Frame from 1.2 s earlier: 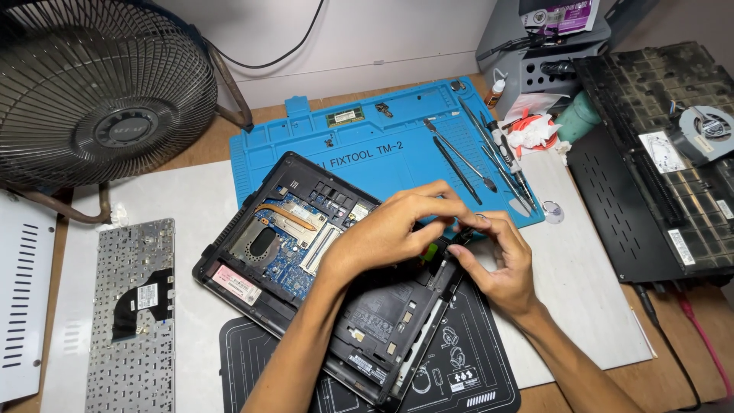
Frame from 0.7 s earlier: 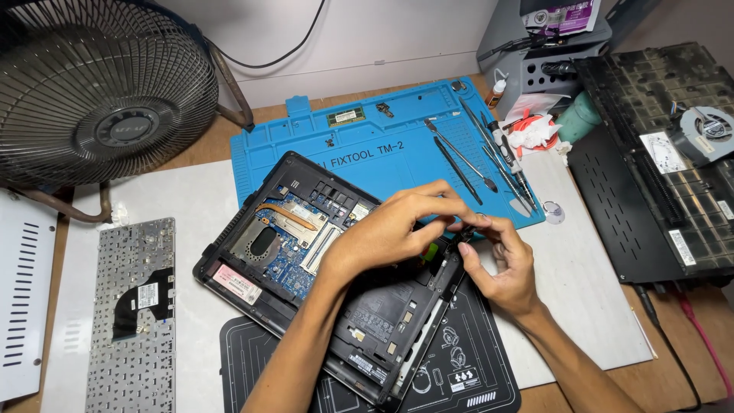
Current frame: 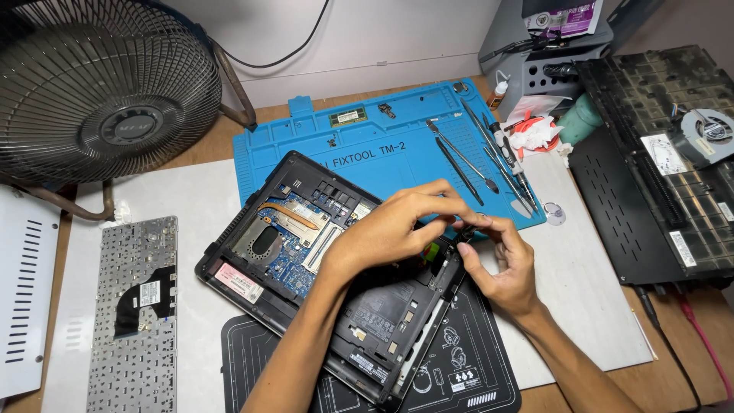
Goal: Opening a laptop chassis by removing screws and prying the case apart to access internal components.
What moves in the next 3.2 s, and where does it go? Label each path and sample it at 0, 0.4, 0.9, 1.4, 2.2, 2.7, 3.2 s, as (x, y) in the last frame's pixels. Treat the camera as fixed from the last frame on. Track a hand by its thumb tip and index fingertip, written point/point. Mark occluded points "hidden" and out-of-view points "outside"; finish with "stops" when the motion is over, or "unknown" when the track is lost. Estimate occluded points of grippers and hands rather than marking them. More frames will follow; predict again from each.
black precision screwdriver: (463, 231) (464, 230) (463, 229) (468, 230) (472, 227) (491, 222) (441, 182)
left hand: (442, 223)/(482, 218) (442, 223)/(480, 221) (444, 223)/(480, 224) (443, 224)/(486, 218) (456, 222)/(488, 215) (487, 235)/(490, 221) (434, 165)/(436, 157)
right hand: (457, 245)/(470, 223) (459, 245)/(472, 224) (456, 244)/(469, 225) (460, 245)/(470, 226) (465, 245)/(473, 224) (473, 244)/(497, 224) (465, 233)/(479, 210)

